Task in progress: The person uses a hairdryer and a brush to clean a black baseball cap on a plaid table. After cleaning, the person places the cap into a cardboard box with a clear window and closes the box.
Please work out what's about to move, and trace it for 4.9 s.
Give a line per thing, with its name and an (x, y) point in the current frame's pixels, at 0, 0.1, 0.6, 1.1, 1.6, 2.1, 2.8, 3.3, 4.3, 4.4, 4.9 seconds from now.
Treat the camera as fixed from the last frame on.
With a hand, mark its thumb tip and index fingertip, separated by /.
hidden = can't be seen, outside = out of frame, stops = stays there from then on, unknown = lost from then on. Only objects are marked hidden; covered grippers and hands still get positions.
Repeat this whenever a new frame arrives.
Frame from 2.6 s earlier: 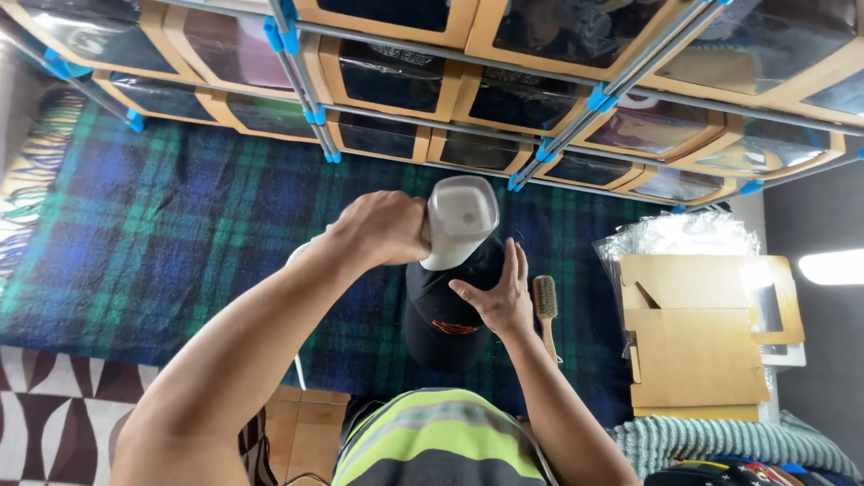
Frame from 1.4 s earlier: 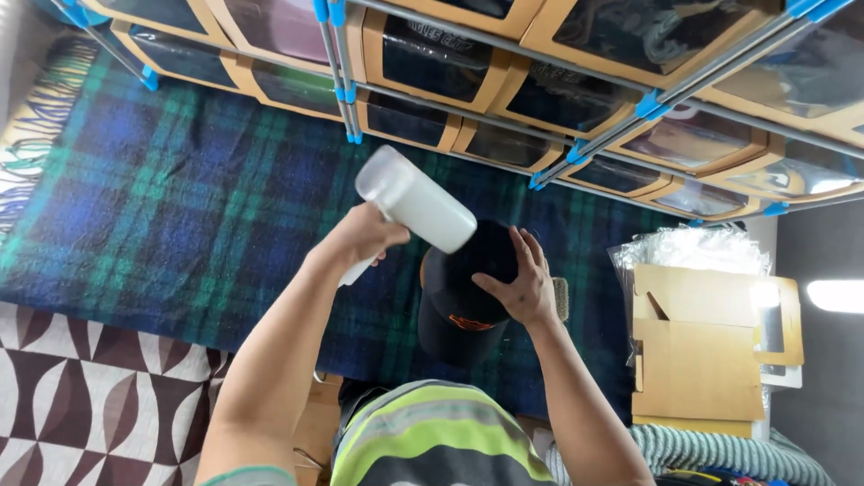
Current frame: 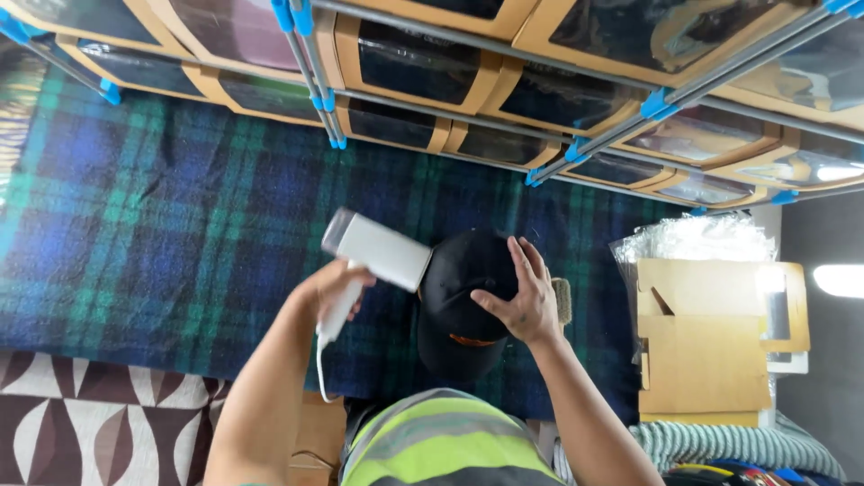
white hairdryer: (370, 257) (363, 269) (421, 194) (356, 287) (605, 271) (529, 208) (572, 210) (504, 324) (423, 211) (440, 220) (571, 247)
wooden brush: (563, 301) (563, 301) (563, 301) (563, 301) (563, 301) (563, 301) (563, 301) (563, 301) (509, 251) (521, 246) (554, 303)
left hand: (373, 278)/(366, 284) (367, 295)/(363, 293) (412, 214)/(396, 218) (374, 322)/(361, 297) (503, 307)/(487, 273) (502, 317)/(485, 281) (499, 310)/(479, 273) (523, 388)/(511, 339) (421, 257)/(383, 229) (439, 265)/(401, 237) (549, 270)/(524, 237)
right hand: (472, 296)/(514, 238) (471, 296)/(513, 237) (469, 297)/(512, 237) (468, 355)/(489, 312) (595, 309)/(601, 311) (549, 241)/(551, 215) (590, 229)/(584, 222) (505, 407)/(527, 389) (529, 275)/(527, 264) (538, 267)/(538, 255) (570, 329)/(562, 318)

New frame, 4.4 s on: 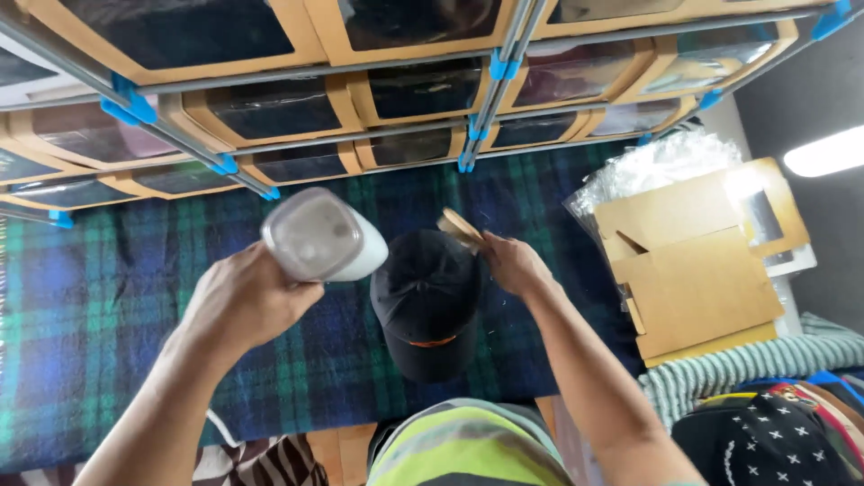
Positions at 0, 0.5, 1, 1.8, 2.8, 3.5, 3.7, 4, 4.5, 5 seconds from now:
white hairdryer: (321, 240) (469, 222) (488, 189) (422, 209) (500, 206) (488, 172) (490, 207) (527, 256) (522, 275) (490, 181)
wooden brush: (463, 231) (516, 274) (517, 279) (480, 250) (506, 289) (485, 282) (501, 274) (524, 302) (508, 302) (490, 303)
left hand: (327, 283)/(294, 267) (450, 252)/(426, 227) (472, 200)/(458, 185) (403, 240)/(372, 222) (471, 216)/(452, 209) (464, 186)/(447, 183) (449, 245)/(425, 222) (484, 263)/(473, 257) (509, 290)/(523, 284) (460, 223)/(437, 202)
right hand: (481, 246)/(482, 234) (535, 296)/(528, 287) (540, 312)/(535, 292) (494, 256)/(488, 250) (525, 313)/(517, 303) (499, 314)/(488, 297) (512, 295)/(505, 289) (533, 316)/(525, 310) (558, 336)/(551, 331) (507, 336)/(505, 316)

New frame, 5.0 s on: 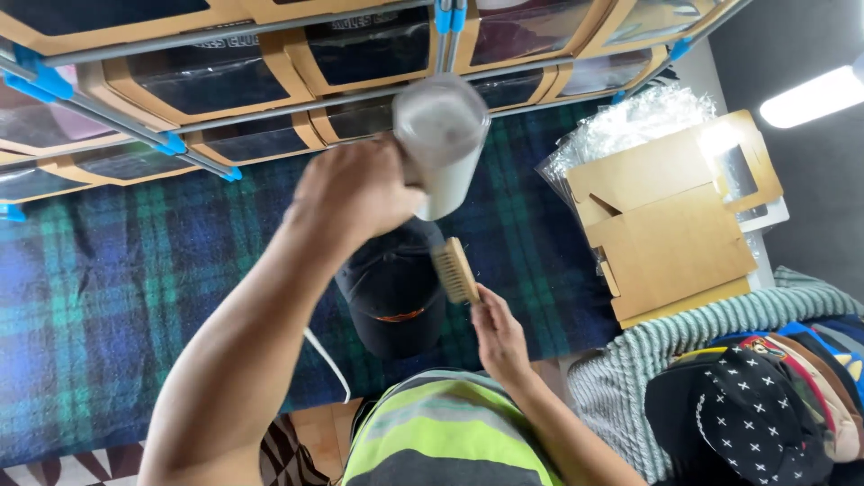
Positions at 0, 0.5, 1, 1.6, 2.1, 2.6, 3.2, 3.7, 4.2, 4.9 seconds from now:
white hairdryer: (440, 146) (478, 200) (366, 134) (390, 195) (374, 207) (313, 170) (255, 230) (390, 179) (310, 221) (274, 273)
wooden brush: (459, 275) (486, 257) (449, 250) (457, 234) (461, 224) (456, 200) (394, 163) (409, 178) (424, 193) (357, 247)
left hand: (409, 191)/(388, 171) (437, 226)/(424, 199) (340, 180)/(328, 166) (360, 232)/(342, 204) (337, 249)/(328, 228) (297, 194)/(292, 195) (261, 267)/(246, 274) (362, 213)/(347, 196) (297, 263)/(277, 248) (277, 291)/(275, 298)
right hand: (477, 308)/(476, 287) (496, 267)/(490, 266) (474, 276)/(469, 257) (454, 209)/(452, 212) (474, 233)/(473, 227) (483, 226)/(482, 212) (424, 176)/(421, 167) (446, 212)/(446, 202) (449, 218)/(448, 203) (393, 237)/(377, 231)

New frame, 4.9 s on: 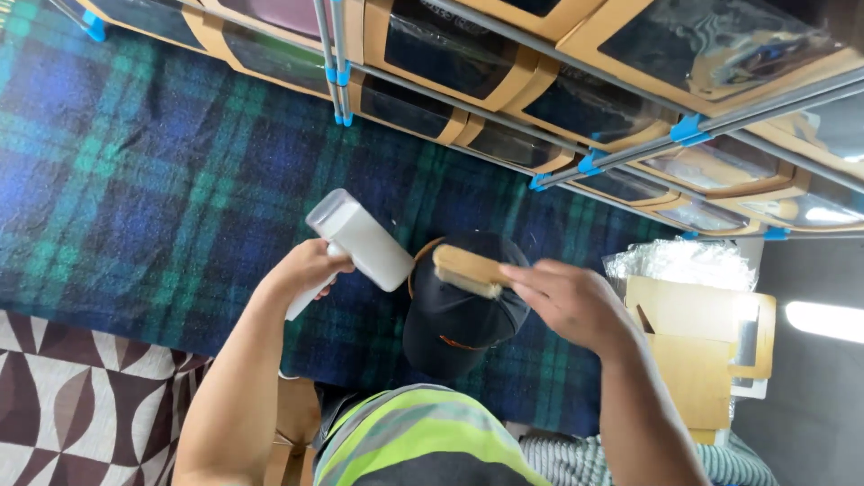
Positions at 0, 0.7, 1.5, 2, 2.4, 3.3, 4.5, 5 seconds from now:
white hairdryer: (355, 244) (506, 245) (369, 305) (358, 301) (369, 243) (352, 345) (398, 392) (409, 350)
wooden brush: (475, 271) (537, 249) (540, 243) (538, 241) (538, 241) (495, 218) (520, 240) (519, 239)
left hand: (354, 264)/(340, 267) (475, 275)/(457, 248) (375, 335)/(369, 327) (363, 326)/(359, 326) (370, 271)/(363, 266) (365, 375)/(340, 374) (410, 390)/(397, 381) (393, 367)/(372, 360)
right hand: (519, 281)/(502, 267) (546, 279)/(547, 261) (536, 283)/(547, 265) (531, 283)/(546, 265) (531, 282)/(546, 263) (513, 247)/(516, 226) (521, 281)/(536, 260) (519, 281)/(534, 262)

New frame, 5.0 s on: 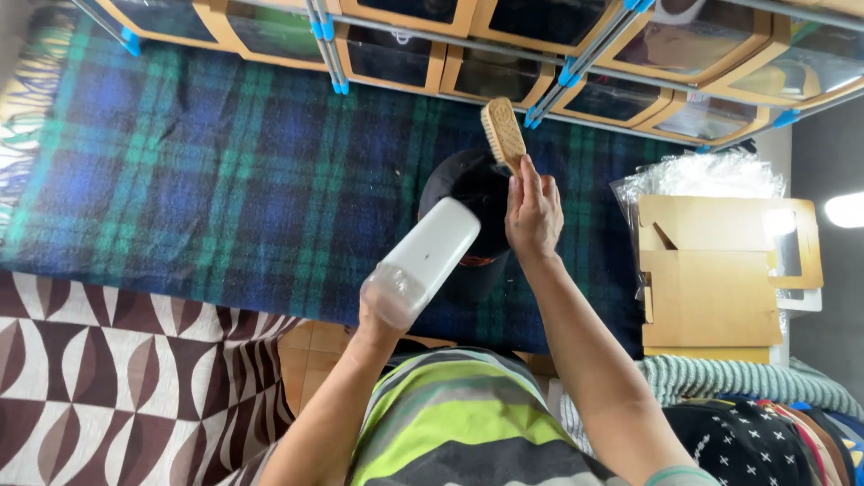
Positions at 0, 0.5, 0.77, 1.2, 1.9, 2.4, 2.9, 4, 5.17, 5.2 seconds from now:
white hairdryer: (420, 262) (338, 284) (350, 269) (460, 287) (515, 309) (325, 236) (325, 202) (354, 248) (520, 316) (511, 316)
wooden brush: (506, 138) (453, 251) (465, 279) (539, 255) (544, 266) (475, 290) (527, 295) (556, 249) stops
left hand: (407, 279)/(387, 272) (362, 304)/(337, 304) (359, 285)/(334, 283) (427, 308)/(431, 283) (492, 307)/(490, 299) (345, 258)/(338, 259) (343, 213)/(337, 226) (391, 275)/(379, 267) (426, 272)/(441, 274) (425, 272)/(442, 274)
right hand: (513, 180)/(524, 157) (477, 288)/(472, 272) (494, 303)/(492, 286) (549, 283)/(550, 276) (550, 292)/(552, 288) (504, 304)/(508, 298) (532, 318)/(543, 314) (449, 342)/(453, 293) (531, 328)/(536, 329) (528, 328)/(531, 329)

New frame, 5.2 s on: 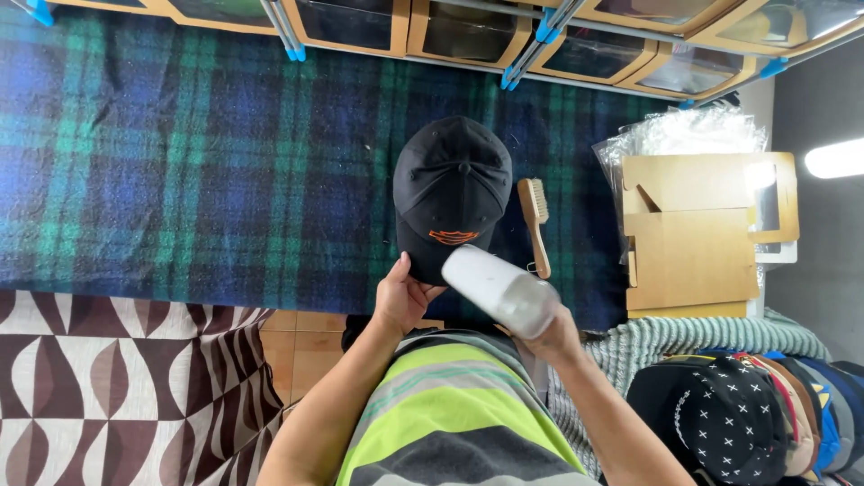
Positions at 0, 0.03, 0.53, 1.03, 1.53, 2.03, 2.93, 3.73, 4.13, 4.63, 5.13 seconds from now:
white hairdryer: (499, 292) (491, 292) (433, 277) (547, 253) (360, 267) (277, 161) (288, 193) (288, 193) (288, 193) hidden hidden
black baseball cap with orange logo: (451, 196) (451, 196) (451, 196) (451, 196) (451, 196) (451, 196) (452, 189) (467, 90) (526, 105) stops
left hand: (400, 251)/(417, 251) (400, 250)/(417, 252) (373, 247)/(404, 247) (403, 253)/(404, 257) (418, 323)/(415, 293) (294, 198)/(269, 188) (390, 173)/(392, 166) (400, 75)/(416, 76) (467, 180)/(462, 165) (693, 223)/(704, 200) (757, 166)/(732, 130)
right hand: (511, 303)/(516, 303) (508, 304)/(512, 303) (455, 317)/(468, 288) (541, 288)/(561, 276) (406, 324)/(394, 278) (438, 284)/(430, 267) (509, 167)/(503, 172) (517, 58)/(508, 74) (611, 185)/(601, 183) (700, 203)/(730, 194) (704, 208)/(706, 206)

